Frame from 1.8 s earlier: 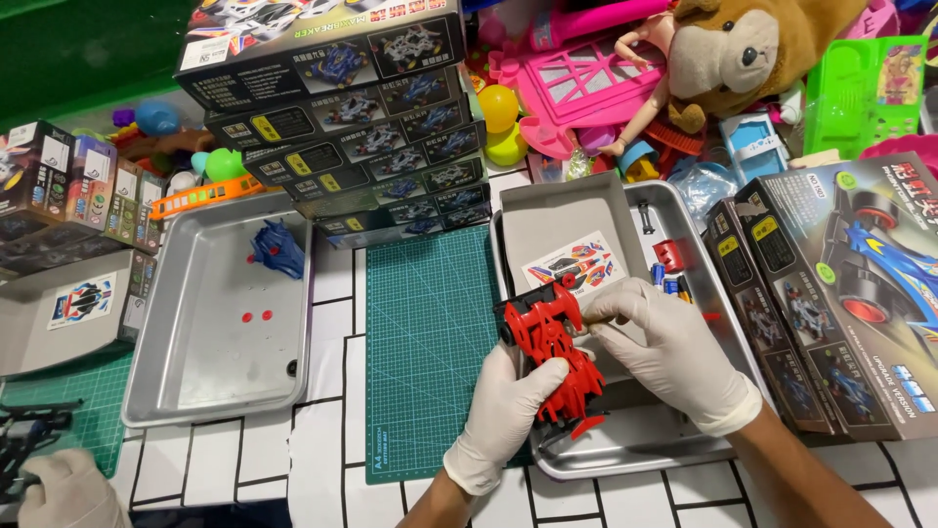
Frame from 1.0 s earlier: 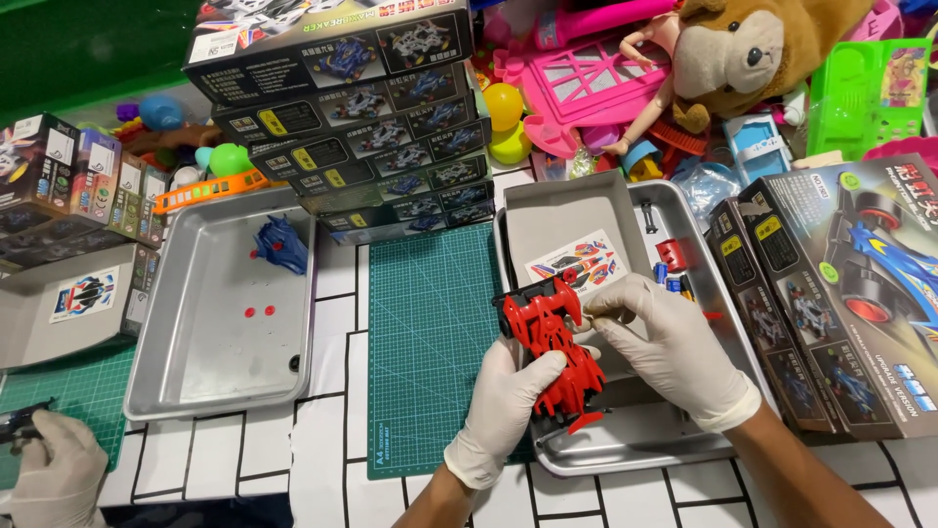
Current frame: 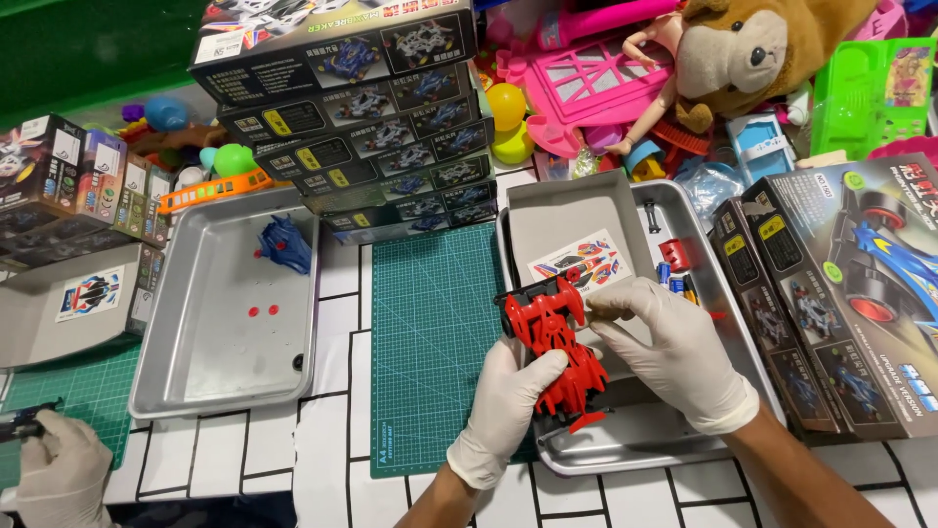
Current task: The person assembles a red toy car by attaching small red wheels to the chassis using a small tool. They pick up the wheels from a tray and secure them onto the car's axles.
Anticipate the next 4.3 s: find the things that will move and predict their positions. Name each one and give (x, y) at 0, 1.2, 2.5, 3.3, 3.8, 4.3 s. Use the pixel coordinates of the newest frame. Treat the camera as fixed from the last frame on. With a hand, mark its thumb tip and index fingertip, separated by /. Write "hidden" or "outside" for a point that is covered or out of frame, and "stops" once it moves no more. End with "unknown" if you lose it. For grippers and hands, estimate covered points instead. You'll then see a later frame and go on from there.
red toy car: (554, 352) (551, 355) (566, 367) (552, 360) stops
left hand: (569, 353)/(583, 334) (551, 353)/(563, 323) (589, 377)/(582, 322) (586, 377)/(540, 282) (582, 373)/(524, 272) (582, 380)/(524, 272)
right hand: (594, 324)/(594, 302) (606, 324)/(601, 300) (634, 306)/(641, 281) (555, 290)/(564, 262) (554, 290)/(563, 269) (557, 293)/(566, 272)

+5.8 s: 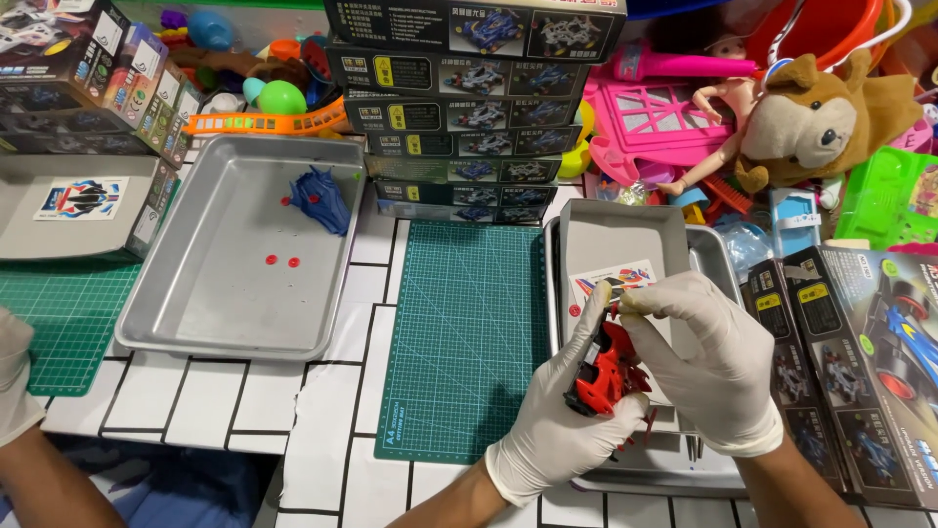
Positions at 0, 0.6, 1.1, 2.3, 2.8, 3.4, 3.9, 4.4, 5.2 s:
left hand: (632, 400)/(597, 286) (631, 399)/(604, 290) (631, 399)/(607, 287) (624, 402)/(603, 285) (625, 399)/(608, 290) stops

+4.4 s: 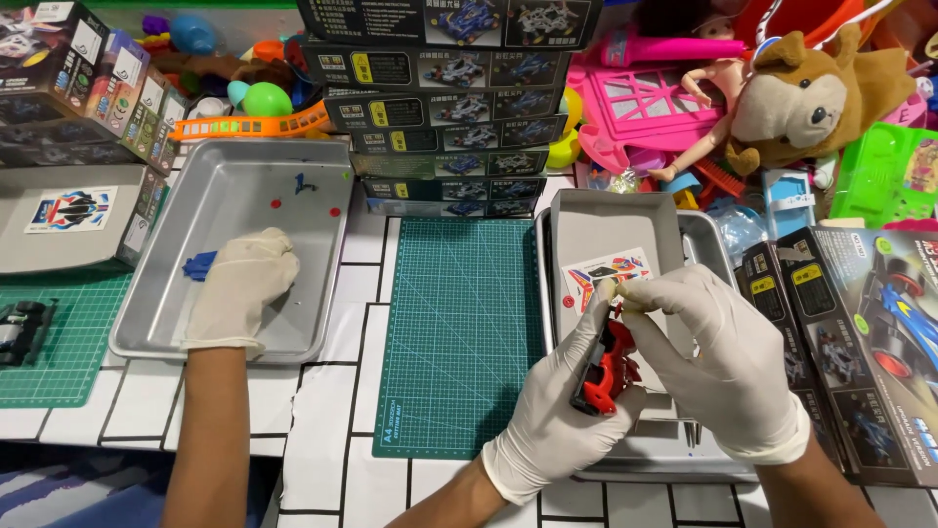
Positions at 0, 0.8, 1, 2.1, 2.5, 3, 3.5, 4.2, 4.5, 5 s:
left hand: (623, 393)/(600, 289) (622, 392)/(601, 283) (622, 394)/(601, 285) (629, 393)/(603, 288) (634, 392)/(604, 290) (628, 400)/(611, 295) (616, 406)/(608, 296) (642, 397)/(614, 295) (644, 403)/(616, 304) (630, 392)/(595, 292)
right hand: (633, 308)/(634, 289) (630, 311)/(633, 294) (631, 307)/(633, 292) (637, 308)/(631, 292) (634, 306)/(636, 287) (639, 305)/(645, 309) (649, 313)/(653, 296) (640, 317)/(641, 303) (649, 315)/(648, 305) (644, 329)/(646, 291)

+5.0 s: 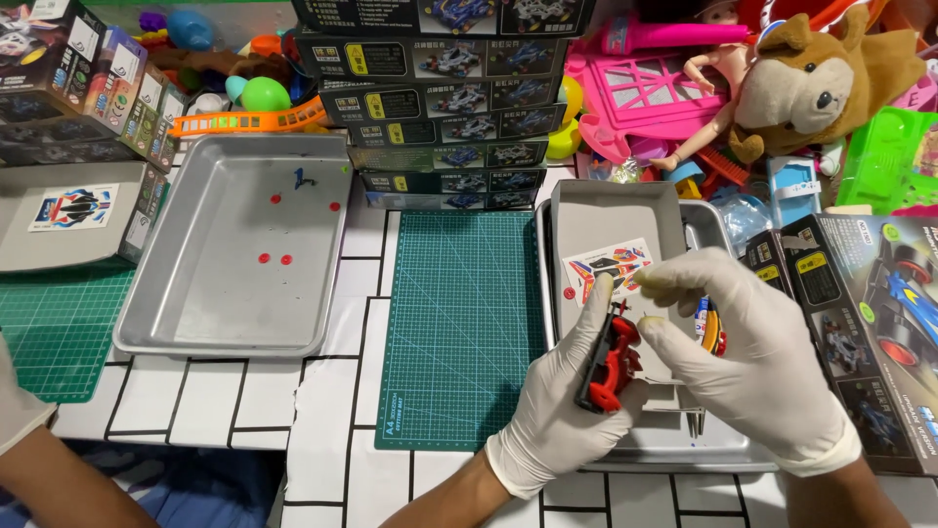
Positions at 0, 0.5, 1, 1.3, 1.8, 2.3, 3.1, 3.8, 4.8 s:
red toy car: (611, 362) (528, 298) (533, 298) (541, 299) (532, 291) (536, 291) (539, 293) (536, 291) (529, 294)
small red wheel: hidden (597, 371) (610, 352) (619, 339) (635, 314) (623, 323) (625, 324) (629, 322) (623, 309)
left hand: (633, 385)/(597, 284) (552, 303)/(540, 271) (551, 304)/(544, 277) (559, 308)/(554, 283) (548, 298)/(542, 274) (552, 301)/(550, 277) (553, 304)/(542, 272) (556, 308)/(551, 279) (565, 304)/(570, 275)
right hand: (647, 321)/(649, 282) (650, 330)/(644, 323) (601, 370)/(602, 381) (604, 355)/(597, 346) (635, 325)/(630, 305) (627, 327)/(617, 310) (624, 326)/(616, 312) (630, 329)/(620, 311) (663, 313)/(669, 316)

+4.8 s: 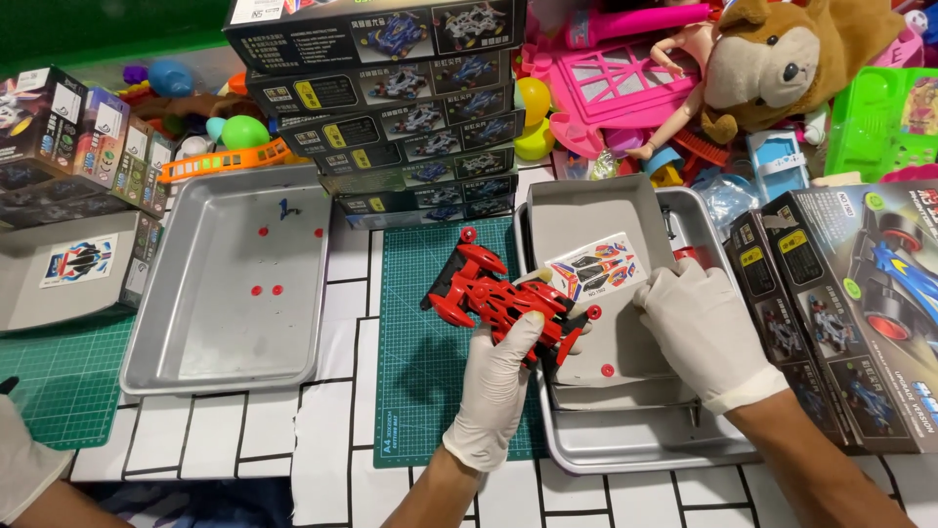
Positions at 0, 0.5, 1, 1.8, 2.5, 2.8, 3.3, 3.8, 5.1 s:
red toy car: (504, 304) (506, 305) (511, 306) (518, 310) (520, 312) (522, 312) (524, 313) (523, 314) (530, 318)
small red wheel: (594, 312) (596, 315) (601, 318) (603, 317) (604, 321) (604, 321) (605, 321) (605, 321) (611, 327)
left hand: (539, 311)/(546, 281) (541, 313)/(549, 281) (548, 316)/(548, 281) (556, 320)/(558, 299) (561, 324)/(562, 298) (562, 327)/(559, 301) (565, 328)/(560, 298) (565, 328)/(563, 300) (572, 335)/(556, 297)
right hand: (653, 305)/(660, 308) (650, 299)/(649, 301) (660, 297)/(650, 305) (626, 328)/(626, 311) (615, 320)/(614, 309) (619, 315)/(617, 308) (616, 317)/(615, 310) (621, 317)/(615, 309) (620, 316)/(623, 315)

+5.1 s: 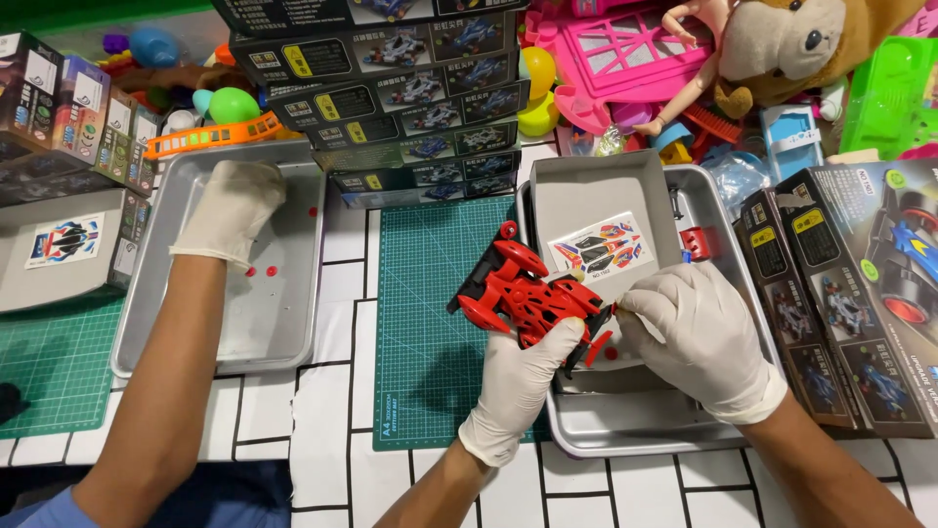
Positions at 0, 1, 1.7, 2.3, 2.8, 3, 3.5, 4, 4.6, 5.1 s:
red toy car: (532, 301) (533, 300) (538, 305) (501, 282) (488, 279) (498, 282) (513, 287) stops
small red wheel: (616, 309) (612, 308) (610, 307) (581, 281) (571, 264) (570, 245) (586, 248) (588, 251) (591, 253) (595, 255)
small red wheel: (610, 353) (610, 353) (610, 353) (610, 353) (601, 344) (597, 341) (589, 332) (586, 335) stops
left hand: (576, 318)/(559, 279) (577, 320)/(565, 286) (585, 325)/(578, 294) (541, 293)/(532, 273) (519, 272)/(516, 264) (523, 279)/(510, 262) (541, 285)/(513, 255) (532, 289)/(529, 267) (529, 290)/(523, 266) (540, 285)/(522, 259)
right hand: (625, 298)/(628, 297) (631, 306)/(616, 294) (630, 304)/(621, 291) (615, 349)/(601, 349) (615, 343)/(612, 334) (608, 328)/(594, 322) (594, 335)/(586, 325) (596, 340)/(586, 325) (593, 343)/(585, 328) (591, 344)/(585, 335)

